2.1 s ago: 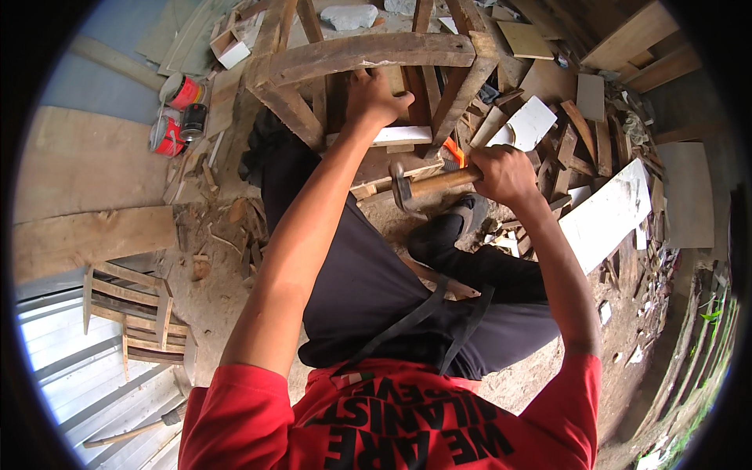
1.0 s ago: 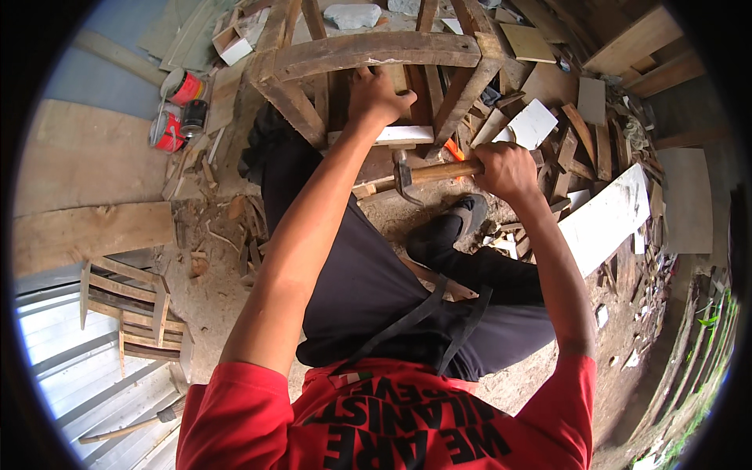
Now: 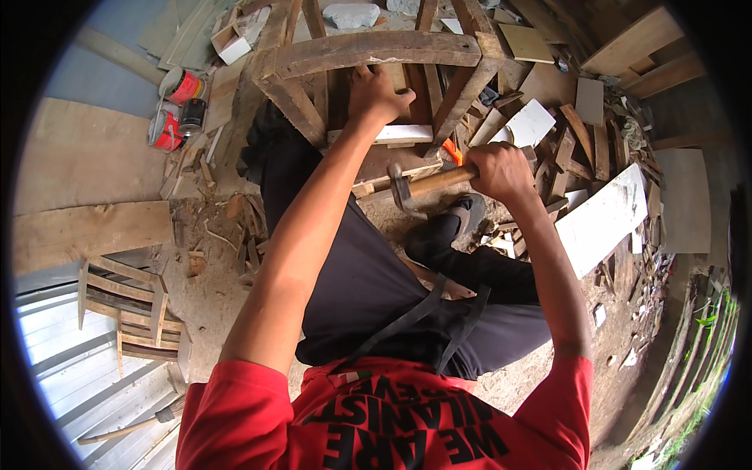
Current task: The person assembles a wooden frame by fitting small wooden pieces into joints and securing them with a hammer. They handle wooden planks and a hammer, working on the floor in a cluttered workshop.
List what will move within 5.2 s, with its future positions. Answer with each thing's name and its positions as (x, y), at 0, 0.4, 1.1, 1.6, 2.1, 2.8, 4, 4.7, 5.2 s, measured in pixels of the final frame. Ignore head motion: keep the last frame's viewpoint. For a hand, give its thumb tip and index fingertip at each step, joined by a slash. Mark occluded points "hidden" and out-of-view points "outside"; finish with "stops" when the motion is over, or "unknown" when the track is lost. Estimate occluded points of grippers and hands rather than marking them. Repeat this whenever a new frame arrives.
wooden chair frame: (376, 65) (379, 63) (377, 63) (377, 63) (379, 62) (379, 61) (385, 62) (374, 71) (375, 82)
claw hammer with wooden handle: (435, 182) (438, 170) (432, 187) (434, 178) (439, 169) (435, 198) (492, 123) (490, 176) (480, 162)
left hand: (413, 94)/(377, 71) (413, 93)/(379, 71) (411, 93)/(378, 72) (412, 91)/(378, 69) (413, 92)/(378, 68) (415, 90)/(379, 65) (269, 102)/(288, 86) (256, 30)/(290, 28) (292, 15)/(314, 20)
right hand: (478, 172)/(478, 162) (477, 170)/(480, 166) (473, 173)/(475, 165) (477, 172)/(476, 164) (476, 174)/(477, 166) (472, 192)/(475, 185) (467, 143)/(460, 140) (461, 193)/(454, 197) (449, 179)/(463, 173)

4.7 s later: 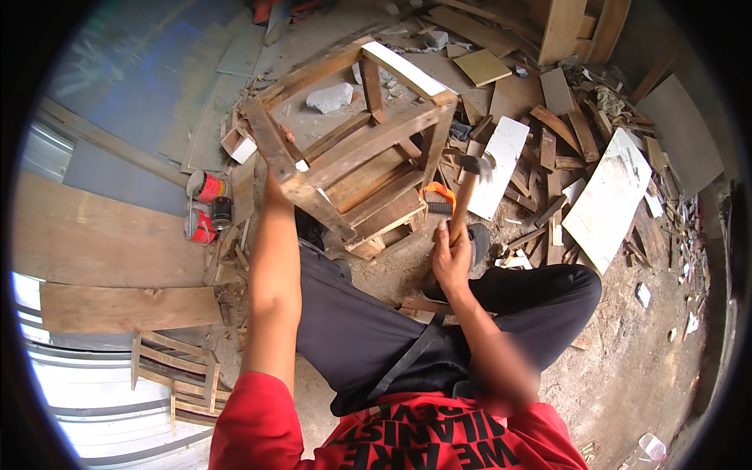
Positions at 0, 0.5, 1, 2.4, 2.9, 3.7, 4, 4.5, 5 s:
wooden chair frame: (347, 147) (353, 155) (348, 152) (337, 157) (337, 158) (347, 158) (348, 158) (356, 159) (341, 158)
claw hammer with wooden handle: (463, 200) (456, 192) (456, 176) (438, 192) (446, 193) (470, 151) (455, 149) (456, 160) (486, 196)
left hand: (254, 135)/(279, 128) (278, 116)/(296, 116) (208, 196)/(220, 190) (386, 175)/(381, 144) (388, 179)/(382, 144) (250, 218)/(261, 207) (307, 185)/(303, 181) (310, 180)/(301, 178) (316, 242)/(317, 234)
right hand: (442, 223)/(440, 228) (431, 215)/(448, 207) (437, 192)/(447, 192) (437, 207)/(423, 213) (449, 203)/(430, 208) (452, 168)/(452, 176) (429, 154)/(431, 156) (438, 157)/(433, 159) (475, 202)/(472, 211)

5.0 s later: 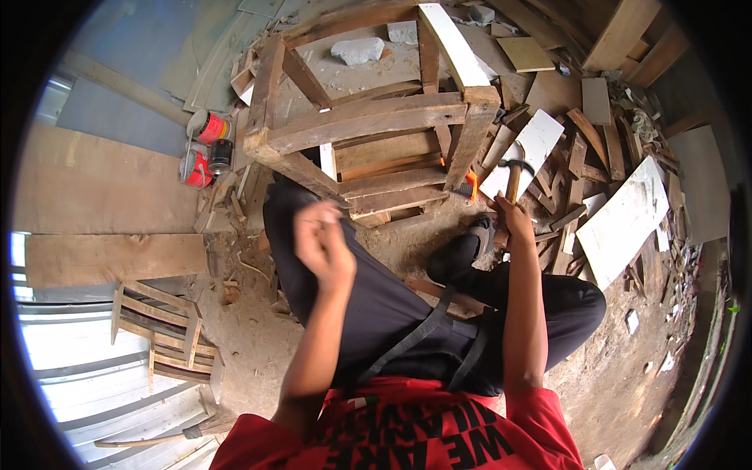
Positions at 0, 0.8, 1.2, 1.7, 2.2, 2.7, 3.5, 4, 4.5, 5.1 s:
wooden chair frame: (374, 117) (365, 110) (365, 115) (366, 117) (362, 108) (360, 112) (381, 114) (392, 116) stops
claw hammer with wooden handle: (512, 188) (494, 188) (483, 179) (497, 175) (491, 175) (489, 177) (497, 180) (479, 186) (492, 178) (486, 179)
left hand: (329, 211)/(330, 202) (410, 156)/(409, 113) (410, 153)/(406, 109) (410, 150)/(406, 108) (415, 156)/(411, 111) (427, 155)/(411, 116) (305, 195)/(312, 189) (304, 144)/(315, 138) (322, 142)/(319, 137) (311, 149)/(322, 144)
right hand: (499, 192)/(494, 200) (492, 199)/(484, 185) (480, 198)/(474, 183) (483, 194)/(480, 181) (480, 193)/(475, 177) (487, 195)/(481, 184) (492, 200)/(487, 197) (484, 196)/(472, 199) (497, 192)/(483, 182) (491, 192)/(478, 181)

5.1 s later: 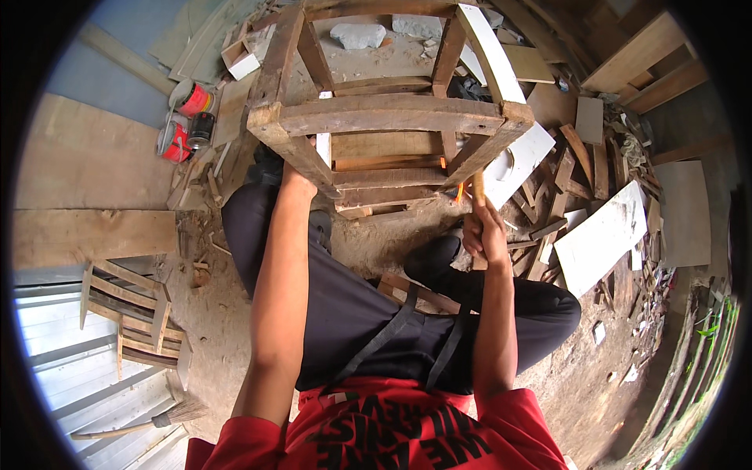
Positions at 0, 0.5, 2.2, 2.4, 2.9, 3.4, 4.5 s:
wooden chair frame: (388, 113) (389, 114) (388, 121) (385, 112) (454, 123) (449, 131) (407, 118)
claw hammer with wooden handle: (478, 188) (481, 189) (469, 203) (469, 194) (499, 218) (492, 233) (492, 233)
left hand: (299, 136)/(311, 132) (301, 132)/(314, 127) (305, 131)/(313, 125) (299, 138)/(310, 130) (373, 135)/(370, 128) (414, 169)/(406, 157) (392, 140)/(369, 127)
right hand: (481, 201)/(469, 188) (485, 203)/(470, 196) (462, 206)/(452, 205) (463, 204)/(456, 212) (488, 228)/(501, 226) (489, 170)/(505, 181) (477, 126)/(507, 116)

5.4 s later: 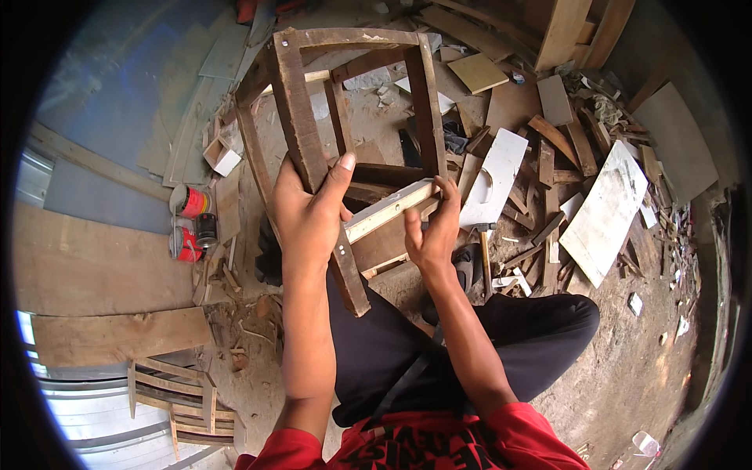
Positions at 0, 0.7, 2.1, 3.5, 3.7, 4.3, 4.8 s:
wooden chair frame: (350, 159) (325, 139) (312, 161) (317, 134) (316, 137) (322, 138) (309, 142)
claw hammer with wooden handle: (485, 255) (485, 255) (487, 247) (411, 185) (463, 206) (397, 198) (388, 194)
left hand: (349, 155)/(331, 159) (298, 105)/(290, 120) (259, 146)/(255, 147) (275, 113)/(265, 119) (271, 119)/(262, 126) (280, 112)/(270, 120) (264, 124)/(255, 130)
right hand: (403, 206)/(444, 178) (383, 171)/(411, 151) (471, 260)/(486, 261) (382, 224)/(387, 228) (393, 224)/(398, 229) (379, 229)/(385, 233) (366, 228)/(372, 230)

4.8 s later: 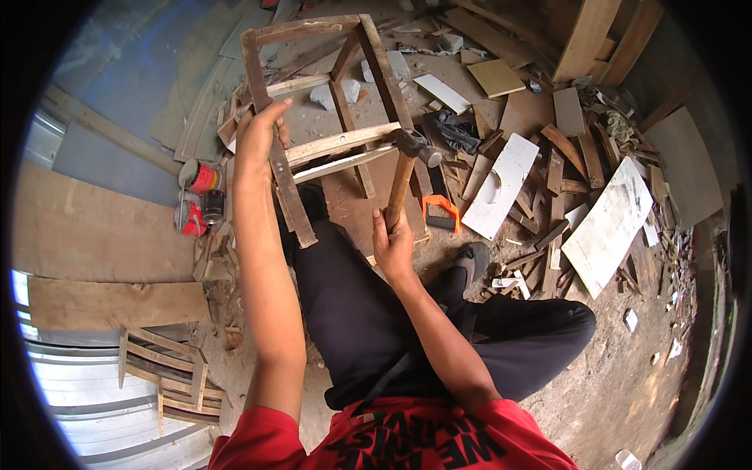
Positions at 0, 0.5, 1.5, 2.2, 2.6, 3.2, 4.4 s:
wooden chair frame: (331, 123) (322, 122) (331, 121) (313, 78) (356, 101) (367, 129) (344, 174)
claw hammer with wooden handle: (401, 182) (382, 182) (461, 223) (513, 237) (500, 234) (481, 260) (481, 260)
left hand: (290, 101)/(280, 106) (283, 103)/(274, 109) (292, 99)/(285, 106) (202, 55)/(187, 75) (246, 82)/(231, 102) (340, 165)/(329, 159) (322, 183)/(299, 179)
right hand: (377, 212)/(382, 216) (365, 212)/(371, 215) (451, 202)/(446, 216) (504, 235)/(507, 236) (489, 244)/(501, 236) (504, 239)/(505, 244) (402, 170)/(411, 174)

